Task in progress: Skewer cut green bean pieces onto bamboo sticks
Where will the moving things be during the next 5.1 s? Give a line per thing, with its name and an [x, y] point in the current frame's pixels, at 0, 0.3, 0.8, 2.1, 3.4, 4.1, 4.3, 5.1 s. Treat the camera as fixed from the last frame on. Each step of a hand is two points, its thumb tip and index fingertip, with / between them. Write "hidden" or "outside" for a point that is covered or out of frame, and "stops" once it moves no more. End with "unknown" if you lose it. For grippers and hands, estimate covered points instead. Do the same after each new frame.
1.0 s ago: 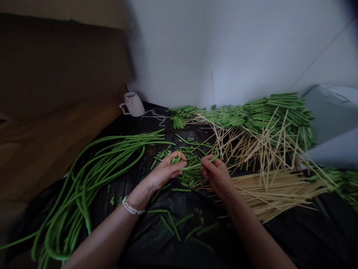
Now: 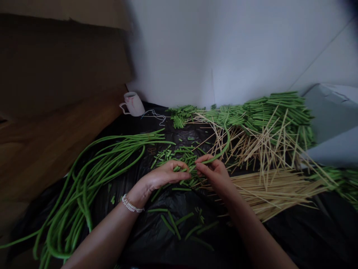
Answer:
long green bean: [222, 153] [223, 155] [223, 154] [218, 161] [222, 163] [217, 196] [217, 204] [214, 154]
handful of cut green bean pieces: [170, 168] [167, 172] [168, 171] [177, 166] [174, 174] [173, 167] [175, 170] [172, 168]
left hand: [192, 173]/[189, 173] [184, 159]/[182, 161] [174, 167]/[172, 172] [182, 154]/[178, 162] [189, 164]/[185, 168] [182, 157]/[178, 158] [184, 156]/[179, 160] [182, 155]/[182, 162]
right hand: [197, 164]/[198, 163] [195, 165]/[191, 160] [194, 165]/[194, 166] [192, 168]/[188, 161] [197, 163]/[194, 161] [184, 176]/[179, 158] [183, 178]/[178, 161] [197, 161]/[192, 166]

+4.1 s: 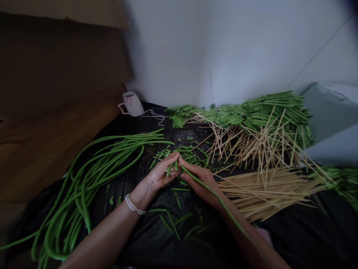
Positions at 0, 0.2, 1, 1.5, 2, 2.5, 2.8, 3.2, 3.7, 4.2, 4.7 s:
long green bean: [215, 196] [216, 203] [212, 154] [207, 156] [212, 179] [208, 170] [209, 164] [205, 162] [197, 171] [203, 168] [198, 163]
handful of cut green bean pieces: [172, 167] [174, 170] [171, 168] [174, 180] [173, 169] [165, 163] [173, 176] [174, 181] [171, 169] [171, 169] [174, 180]
left hand: [181, 156]/[177, 158] [183, 156]/[178, 160] [181, 154]/[181, 162] [191, 174]/[190, 178] [183, 156]/[179, 162] [176, 153]/[174, 158] [190, 170]/[190, 172] [191, 171]/[189, 177] [182, 157]/[179, 161] [183, 158]/[181, 164] [190, 172]/[189, 175]
right hand: [183, 176]/[178, 158] [182, 178]/[176, 161] [196, 161]/[191, 166] [196, 161]/[196, 163] [190, 168]/[186, 157] [190, 166]/[187, 168] [191, 165]/[193, 167] [195, 162]/[196, 165] [188, 171]/[185, 161] [190, 166]/[189, 169] [197, 161]/[196, 164]

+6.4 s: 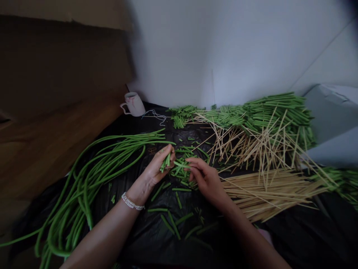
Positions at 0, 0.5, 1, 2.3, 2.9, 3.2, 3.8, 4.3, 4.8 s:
long green bean: [182, 165] [185, 167] [190, 171] hidden hidden hidden hidden hidden hidden
long green bean: [120, 150] [120, 150] [120, 150] [120, 151] [129, 152] [161, 129] [202, 131] [220, 142] [226, 146]
handful of cut green bean pieces: [166, 162] [174, 179] [177, 179] hidden hidden hidden hidden hidden hidden
left hand: [174, 146]/[174, 153] [189, 170]/[186, 174] [191, 169]/[189, 176] [161, 146]/[155, 137] [181, 156]/[181, 162] [184, 156]/[187, 159] [192, 178]/[194, 183] [186, 159]/[185, 161] [181, 154]/[184, 161]
right hand: [192, 169]/[185, 162] [194, 172]/[184, 166] [193, 167]/[193, 178] [202, 159]/[201, 152] [187, 175]/[181, 179] [205, 159]/[203, 157] [202, 160]/[201, 161] [195, 165]/[193, 161] [195, 167]/[196, 169]

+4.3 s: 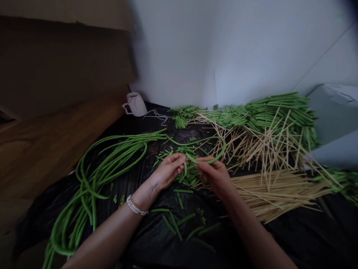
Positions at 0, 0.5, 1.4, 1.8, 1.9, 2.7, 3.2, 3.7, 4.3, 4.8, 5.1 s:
long green bean: [223, 142] [230, 146] [228, 159] [225, 160] [225, 156] [214, 160] [219, 160] [215, 155] [221, 158] [217, 157] [213, 152]
handful of cut green bean pieces: hidden [178, 163] [178, 163] [178, 163] [178, 163] [180, 163] [178, 169] [184, 172] [180, 163] [170, 161] [182, 169]
left hand: [188, 159]/[187, 161] [183, 154]/[186, 161] [182, 152]/[183, 155] [189, 161]/[189, 171] [192, 170]/[191, 178] [182, 152]/[182, 157] [187, 157]/[190, 164] [195, 177]/[194, 182] [187, 157]/[187, 162] [179, 150]/[177, 158] [194, 171]/[192, 174]
right hand: [197, 165]/[195, 161] [197, 167]/[198, 169] [192, 170]/[190, 167] [193, 173]/[193, 172] [193, 173]/[195, 169] [184, 182]/[183, 180] [192, 175]/[196, 172] [196, 169]/[199, 167] [200, 162]/[197, 157] [202, 164]/[196, 163] [198, 165]/[196, 164]

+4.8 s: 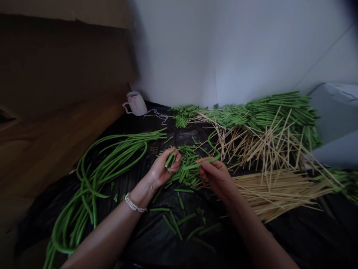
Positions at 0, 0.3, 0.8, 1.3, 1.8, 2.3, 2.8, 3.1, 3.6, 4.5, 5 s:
long green bean: [218, 156] [213, 152] [212, 153] [219, 156] [215, 160] [210, 159] [209, 158] [211, 154] [248, 175] [228, 165] [230, 155]
handful of cut green bean pieces: [170, 160] [182, 168] [182, 174] [180, 167] [181, 165] [182, 166] [186, 172] [186, 175] [182, 173] [181, 176] [183, 181]
left hand: [179, 149]/[177, 157] [195, 170]/[192, 173] [195, 172]/[193, 175] [189, 160]/[188, 164] [187, 157]/[185, 161] [189, 158]/[188, 164] [196, 176]/[198, 180] [197, 179]/[196, 182] [189, 163]/[187, 164] [192, 162]/[190, 168] [197, 176]/[195, 178]
right hand: [202, 163]/[196, 162] [198, 165]/[196, 163] [202, 162]/[198, 162] [196, 164]/[194, 158] [190, 168]/[187, 161] [194, 169]/[190, 168] [205, 159]/[201, 164] [200, 163]/[197, 166] [199, 163]/[195, 157] [194, 170]/[197, 173] [202, 161]/[203, 163]

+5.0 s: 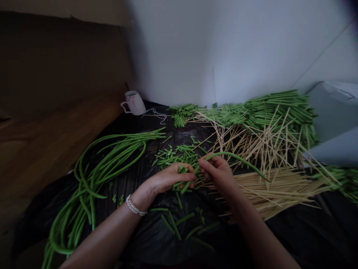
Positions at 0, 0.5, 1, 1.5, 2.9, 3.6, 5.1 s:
long green bean: [228, 154] [232, 169] [210, 180] [229, 166] [203, 170] [179, 193] [197, 164]
handful of cut green bean pieces: [182, 180] [179, 175] [176, 166] [164, 161] [177, 170] [171, 163] [183, 173]
left hand: [196, 175]/[193, 177] [188, 165]/[189, 163] [183, 154]/[182, 157] [174, 150]/[171, 155] [185, 157]/[183, 161] [177, 148]/[178, 153] [196, 182]/[190, 182]
right hand: [201, 160]/[202, 162] [199, 161]/[201, 165] [191, 167]/[188, 160] [200, 166]/[199, 169] [191, 168]/[189, 166] [186, 173]/[184, 175] [195, 166]/[198, 168]

